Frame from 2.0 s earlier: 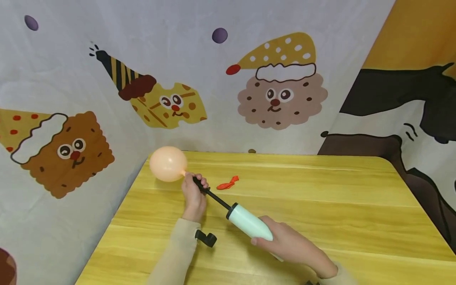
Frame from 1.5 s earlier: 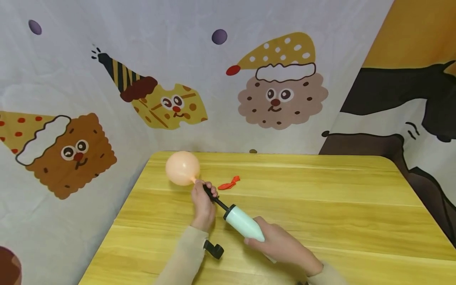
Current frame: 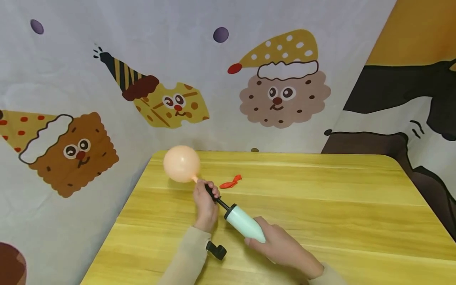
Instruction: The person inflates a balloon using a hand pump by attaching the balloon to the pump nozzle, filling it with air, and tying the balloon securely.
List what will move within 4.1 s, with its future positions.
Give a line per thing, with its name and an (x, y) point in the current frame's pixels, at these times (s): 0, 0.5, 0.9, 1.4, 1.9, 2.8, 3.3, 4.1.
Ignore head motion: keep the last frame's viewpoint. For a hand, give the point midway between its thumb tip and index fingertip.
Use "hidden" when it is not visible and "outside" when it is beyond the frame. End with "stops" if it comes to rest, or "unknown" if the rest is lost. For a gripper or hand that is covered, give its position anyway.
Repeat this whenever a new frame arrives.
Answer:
peach balloon: (182, 164) (191, 172) (194, 169) (191, 171) (181, 163) (226, 156) (234, 158) (263, 168)
mint green hand pump: (241, 220) (240, 217) (239, 215) (239, 216) (256, 213) (335, 198) (331, 199) (339, 206)
left hand: (204, 181) (214, 186) (215, 183) (209, 180) (202, 177) (224, 188) (231, 192) (257, 201)
right hand: (249, 233) (245, 228) (245, 226) (246, 228) (267, 225) (346, 209) (338, 204) (253, 194)

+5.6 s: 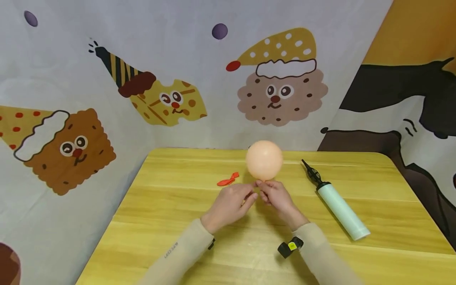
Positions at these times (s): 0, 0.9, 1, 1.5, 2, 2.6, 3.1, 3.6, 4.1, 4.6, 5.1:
peach balloon: (264, 161) (221, 184) (218, 182) (222, 193) (221, 195) (232, 193) (212, 183) (236, 224) (234, 236) (247, 205) (246, 204)
left hand: (257, 199) (248, 197) (244, 195) (243, 205) (251, 197) (258, 209) (241, 190) (256, 201) (258, 198) (244, 168) (258, 176)
right hand: (256, 187) (261, 207) (264, 207) (262, 212) (262, 211) (266, 208) (285, 201) (275, 175) (273, 170) (264, 183) (263, 192)

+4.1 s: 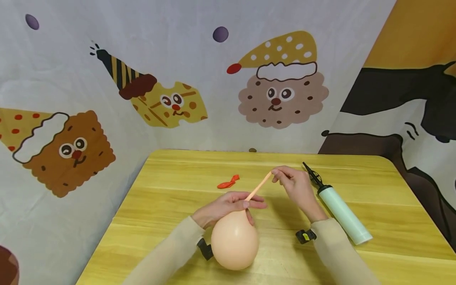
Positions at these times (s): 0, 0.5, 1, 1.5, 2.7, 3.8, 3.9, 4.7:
peach balloon: (234, 240) (248, 208) (246, 207) (226, 186) (253, 220) (248, 226) stops
left hand: (259, 201) (245, 170) (258, 178) (260, 187) (254, 190) (254, 195) (255, 195) (259, 195)
right hand: (273, 173) (265, 185) (264, 195) (259, 198) (259, 187) (255, 194) (256, 196) (262, 198)

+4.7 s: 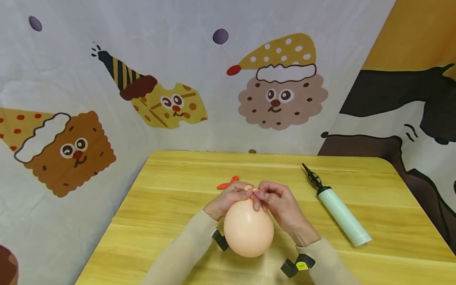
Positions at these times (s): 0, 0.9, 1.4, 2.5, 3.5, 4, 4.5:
peach balloon: (249, 229) (255, 231) (255, 231) (253, 226) (253, 224) (247, 226) (239, 228)
right hand: (262, 199) (269, 198) (265, 196) (269, 201) (272, 190) (265, 185) (263, 183)

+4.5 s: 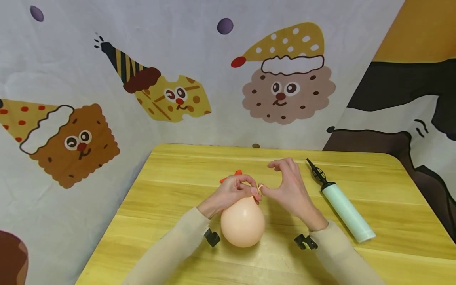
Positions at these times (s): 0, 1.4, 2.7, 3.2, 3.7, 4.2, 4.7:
peach balloon: (242, 222) (253, 218) (258, 208) (256, 205) (249, 197) (245, 193) (229, 189)
left hand: (258, 191) (257, 185) (261, 179) (253, 176) (237, 173) (232, 174) (225, 181)
right hand: (266, 178) (263, 185) (262, 186) (268, 186) (261, 194) (256, 192) (255, 190)

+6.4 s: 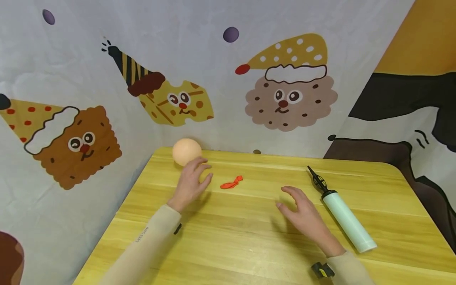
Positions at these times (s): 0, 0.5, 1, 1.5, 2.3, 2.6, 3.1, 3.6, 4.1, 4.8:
mint green hand pump: (342, 211) (342, 211) (342, 211) (342, 211) (342, 211) (342, 211) (342, 211) (342, 210) (324, 203) (286, 215)
red uninflated balloon: (232, 183) (240, 177) (243, 173) (239, 176) (245, 193) (240, 194) (237, 194) (231, 192) (231, 183) (235, 180)
left hand: (211, 171) (241, 177) (243, 175) (239, 173) (241, 188) (237, 191) (232, 189) (224, 185) (225, 176) (229, 173)
right hand: (281, 196) (292, 205) (292, 207) (286, 206) (270, 199) (298, 192) (347, 203) (350, 223) (334, 216) (296, 227)

